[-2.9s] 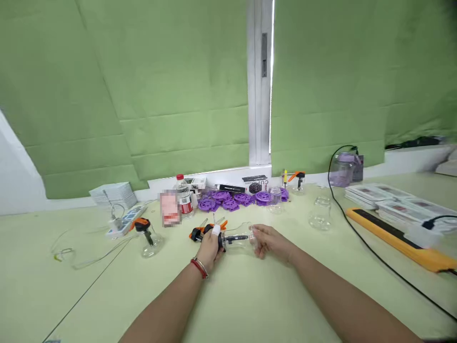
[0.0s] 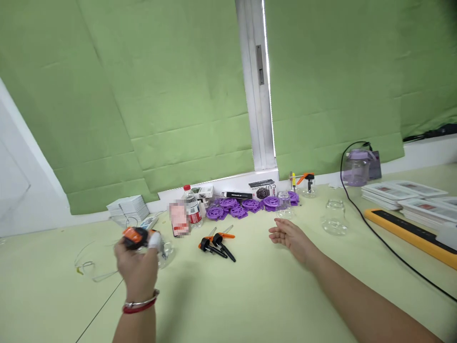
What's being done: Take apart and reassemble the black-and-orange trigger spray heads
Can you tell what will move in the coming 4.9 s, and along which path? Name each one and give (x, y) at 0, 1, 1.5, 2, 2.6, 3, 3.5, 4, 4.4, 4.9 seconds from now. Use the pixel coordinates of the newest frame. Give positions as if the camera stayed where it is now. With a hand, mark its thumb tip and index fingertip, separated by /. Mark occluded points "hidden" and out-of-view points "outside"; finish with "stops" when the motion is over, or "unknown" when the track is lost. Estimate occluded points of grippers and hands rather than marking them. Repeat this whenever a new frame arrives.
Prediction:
clear spray bottle with black-and-orange head: (141, 248) (146, 266) stops
clear flared bottle: (334, 217) (335, 214) (330, 211) (310, 198) (275, 227) (266, 241) (262, 244) stops
black-and-orange trigger spray head: (219, 241) (219, 241) (226, 243) (225, 237) (231, 243) (236, 248) stops
left hand: (158, 236)/(134, 234) (188, 244)/(176, 232) (226, 239)/(224, 238) (226, 237)/(225, 236) unknown
right hand: (276, 223)/(276, 221) (318, 224)/(350, 216) (318, 220)/(339, 221) (300, 212)/(320, 203) (287, 217)/(282, 218) (273, 230)/(270, 226) (270, 232)/(267, 230) (268, 241)/(264, 228) (270, 245)/(264, 228) (266, 240)/(262, 232)

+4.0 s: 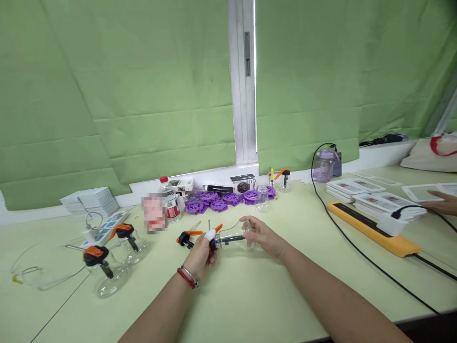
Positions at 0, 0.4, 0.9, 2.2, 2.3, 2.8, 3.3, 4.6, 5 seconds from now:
right hand: (245, 234)/(241, 221) (246, 238)/(241, 221) (243, 233)/(239, 225) (245, 225)/(239, 223) (245, 231)/(239, 223) (246, 223)/(239, 228) (245, 224)/(242, 236) (244, 227)/(244, 241) (243, 239)/(239, 218)

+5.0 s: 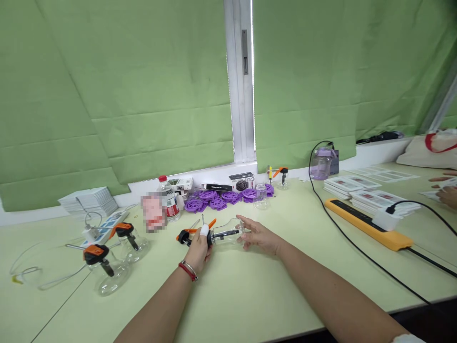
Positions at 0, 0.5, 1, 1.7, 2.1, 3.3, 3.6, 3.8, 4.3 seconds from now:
clear flared bottle: (231, 233) (231, 234) (232, 233) (230, 232) (232, 232) (232, 236) (224, 224) (218, 215) (218, 210)
black-and-orange trigger spray head: (210, 237) (210, 238) (210, 238) (209, 237) (209, 237) (222, 216) (222, 207) (217, 199) (217, 195)
black-and-orange trigger spray head: (184, 236) (184, 236) (184, 236) (184, 236) (184, 236) (184, 236) (189, 241) (191, 241) (200, 241)
left hand: (208, 224)/(212, 233) (207, 225)/(213, 233) (208, 224)/(211, 234) (207, 223)/(211, 231) (207, 224)/(210, 235) (205, 225)/(205, 218) (184, 230)/(185, 222) (189, 233)/(193, 232) (206, 240)/(201, 231)
right hand: (242, 236)/(237, 216) (243, 224)/(237, 231) (243, 221)/(240, 235) (244, 227)/(237, 226) (242, 227)/(235, 225) (230, 246)/(233, 224) (224, 232)/(228, 215) (219, 223)/(223, 208) (227, 215)/(234, 198)

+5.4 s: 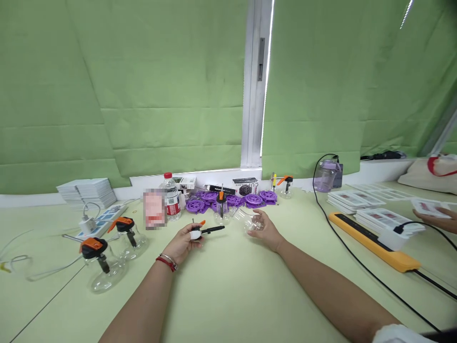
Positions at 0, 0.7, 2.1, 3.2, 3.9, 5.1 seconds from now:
black-and-orange trigger spray head: (199, 232) (209, 233) (214, 242) (215, 242) (212, 242) (211, 239)
clear round bottle: (248, 220) (241, 235) (235, 237) (236, 239) (234, 242) (232, 239)
left hand: (202, 234)/(202, 226) (214, 237)/(212, 228) (212, 227)/(217, 243) (214, 227)/(216, 240) (212, 227)/(214, 241) (211, 226)/(216, 238)
right hand: (249, 231)/(253, 213) (250, 221)/(245, 222) (241, 236)/(239, 223) (245, 228)/(238, 230) (243, 230)/(238, 238) (244, 234)/(239, 234)

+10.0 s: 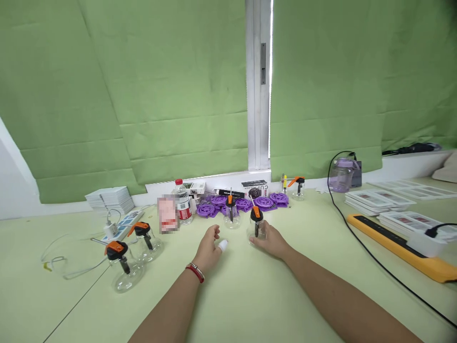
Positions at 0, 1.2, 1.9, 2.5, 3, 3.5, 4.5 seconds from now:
clear spray bottle with black-and-orange head: (124, 265) (124, 265) (148, 253) (201, 237) (213, 222) (211, 233) (220, 261)
clear spray bottle with black-and-orange head: (148, 242) (148, 242) (170, 235) (218, 225) (230, 215) stops
black-and-orange trigger spray head: (257, 215) (259, 203) stops
clear round bottle: (257, 234) (259, 220) (258, 220) (259, 220) stops
left hand: (226, 241)/(221, 229) (127, 273)/(133, 256) (141, 263)/(162, 235) (203, 246)/(209, 225) (221, 227)/(217, 219) (222, 240)/(216, 231) (228, 243)/(227, 238)
right hand: (251, 238)/(256, 226) (261, 224)/(272, 208) (263, 225)/(271, 211) (260, 228)/(267, 212) (259, 228)/(265, 212) (264, 224)/(274, 208) (246, 241)/(249, 247)

